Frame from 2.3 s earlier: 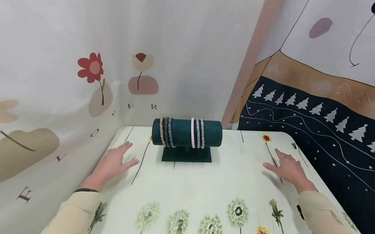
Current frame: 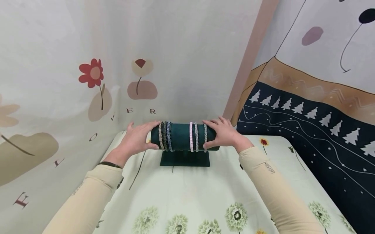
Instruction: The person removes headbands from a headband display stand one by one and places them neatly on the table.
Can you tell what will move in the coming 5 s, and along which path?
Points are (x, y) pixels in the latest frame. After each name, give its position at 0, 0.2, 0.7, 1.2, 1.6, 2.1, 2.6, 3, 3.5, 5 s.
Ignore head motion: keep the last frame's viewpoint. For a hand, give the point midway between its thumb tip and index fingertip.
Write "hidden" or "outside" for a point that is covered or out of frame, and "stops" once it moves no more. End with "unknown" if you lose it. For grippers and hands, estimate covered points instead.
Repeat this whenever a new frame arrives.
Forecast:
silver beaded black headband: (206, 136) (207, 137) (208, 136) (215, 135) (215, 136) (213, 136) (222, 136) (236, 138) (257, 142) (224, 160)
right hand: (198, 134) (200, 134) (201, 135) (206, 134) (207, 134) (206, 136) (213, 135) (235, 134) (251, 134) (217, 162)

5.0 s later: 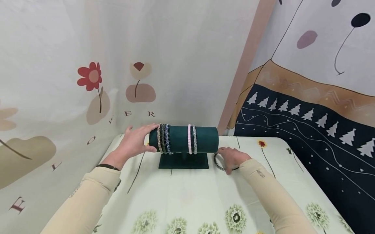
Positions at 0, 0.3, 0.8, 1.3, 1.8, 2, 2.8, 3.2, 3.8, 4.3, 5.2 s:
silver beaded black headband: (195, 139) (195, 139) (195, 139) (195, 139) (195, 139) (195, 139) (195, 139) (195, 139) (195, 139) (198, 138) (213, 137)
right hand: (216, 164) (218, 164) (218, 164) (217, 164) (216, 148) (223, 139) (190, 135) (188, 135) (188, 136) (191, 136) (204, 135)

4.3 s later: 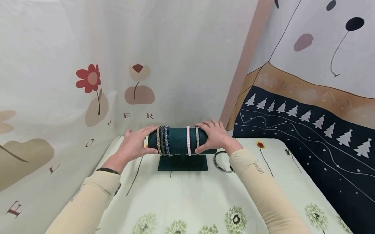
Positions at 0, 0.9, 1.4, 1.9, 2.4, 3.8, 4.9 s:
silver beaded black headband: (197, 140) (212, 139) (217, 138) (221, 141) (232, 144) (250, 158) (249, 162)
right hand: (190, 138) (203, 137) (208, 136) (214, 138) (232, 139) (245, 157) (244, 164)

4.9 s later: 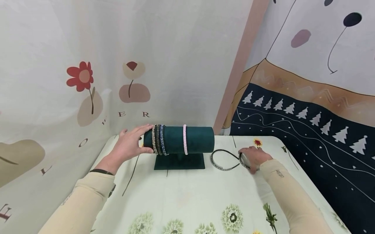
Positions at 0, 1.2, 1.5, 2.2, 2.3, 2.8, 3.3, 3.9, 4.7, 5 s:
silver beaded black headband: (246, 160) (243, 160) (245, 161) (252, 162) (253, 162) (257, 163) stops
right hand: (241, 162) (243, 161) (245, 161) (252, 162) (253, 162) (249, 155) (237, 139) (199, 130) (178, 139) unknown

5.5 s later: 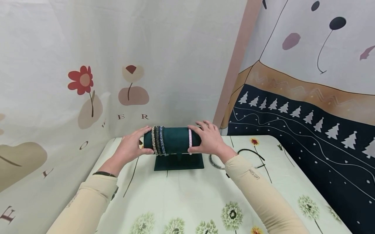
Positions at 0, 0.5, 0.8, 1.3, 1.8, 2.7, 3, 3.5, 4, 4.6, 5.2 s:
pink headband: (190, 139) (196, 138) (200, 138) (206, 138) (207, 138) (209, 138) (212, 138) (218, 138) (228, 136) (275, 134) (273, 155)
right hand: (183, 138) (189, 138) (193, 137) (197, 137) (199, 137) (199, 137) (202, 136) (210, 136) (224, 131) (270, 129) (270, 156)

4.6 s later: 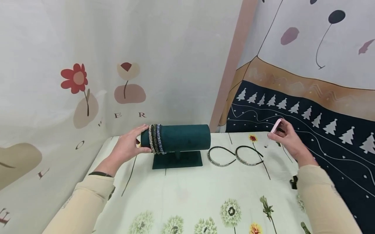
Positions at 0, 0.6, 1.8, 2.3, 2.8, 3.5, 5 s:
pink headband: (274, 131) (272, 152) (270, 154) (272, 155) (275, 156) stops
right hand: (268, 126) (269, 153) (268, 152) (272, 154) (281, 159) (276, 154) (151, 136)

